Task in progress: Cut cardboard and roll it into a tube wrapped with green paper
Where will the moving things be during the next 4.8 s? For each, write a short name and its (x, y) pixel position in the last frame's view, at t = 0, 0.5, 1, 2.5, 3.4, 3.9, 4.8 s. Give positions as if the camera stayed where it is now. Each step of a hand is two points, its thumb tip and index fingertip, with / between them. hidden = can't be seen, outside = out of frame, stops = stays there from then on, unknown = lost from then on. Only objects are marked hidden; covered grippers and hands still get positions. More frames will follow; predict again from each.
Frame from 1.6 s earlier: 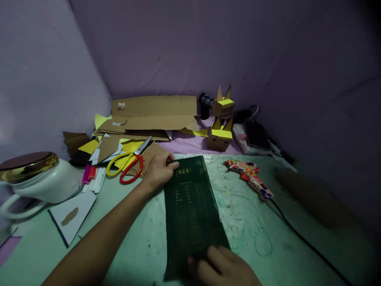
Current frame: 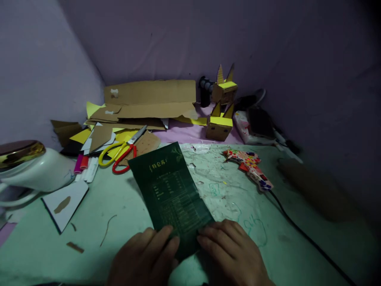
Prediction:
green and brown cardboard sheet: (171, 199) (180, 200) (180, 198) (178, 187) (176, 185) (175, 181) (175, 180)
left hand: (172, 253)/(177, 240) (166, 253)/(178, 246) (165, 248)/(175, 243) (158, 207)/(161, 193) (144, 206)/(159, 194) (146, 196)/(156, 199) (145, 195)/(154, 197)
right hand: (212, 251)/(197, 241) (219, 242)/(203, 232) (210, 244)/(203, 232) (206, 199)/(201, 192) unknown

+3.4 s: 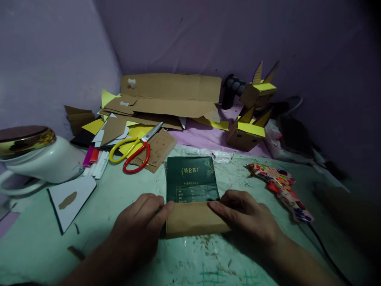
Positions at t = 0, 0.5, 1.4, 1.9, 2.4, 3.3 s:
green and brown cardboard sheet: (193, 197) (192, 192) (191, 190) (194, 194) (198, 215) (198, 210)
left hand: (155, 217)/(173, 205) (159, 206)/(169, 210) (157, 202)/(165, 206) (160, 206)/(169, 207) (173, 221)/(173, 231) (185, 232)/(182, 221)

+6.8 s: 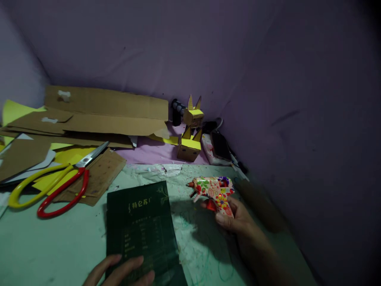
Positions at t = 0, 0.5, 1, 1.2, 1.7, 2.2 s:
green and brown cardboard sheet: hidden (149, 257) (144, 250) (142, 233) (141, 227) (142, 227)
colorful patterned hot glue gun: (215, 193) (217, 220) (168, 241) (139, 253) (130, 258) (133, 257)
right hand: (218, 216)/(209, 201) (216, 244)/(207, 223) unknown

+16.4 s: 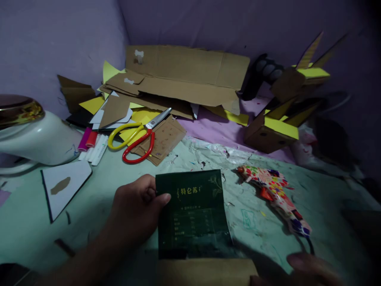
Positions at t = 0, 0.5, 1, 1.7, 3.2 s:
green and brown cardboard sheet: (195, 230) (196, 231) (194, 224) (194, 215) (187, 211)
left hand: (166, 194)/(156, 202) (166, 194)/(154, 201) (166, 193)/(156, 203) (159, 187)/(156, 172) (153, 220)/(150, 225)

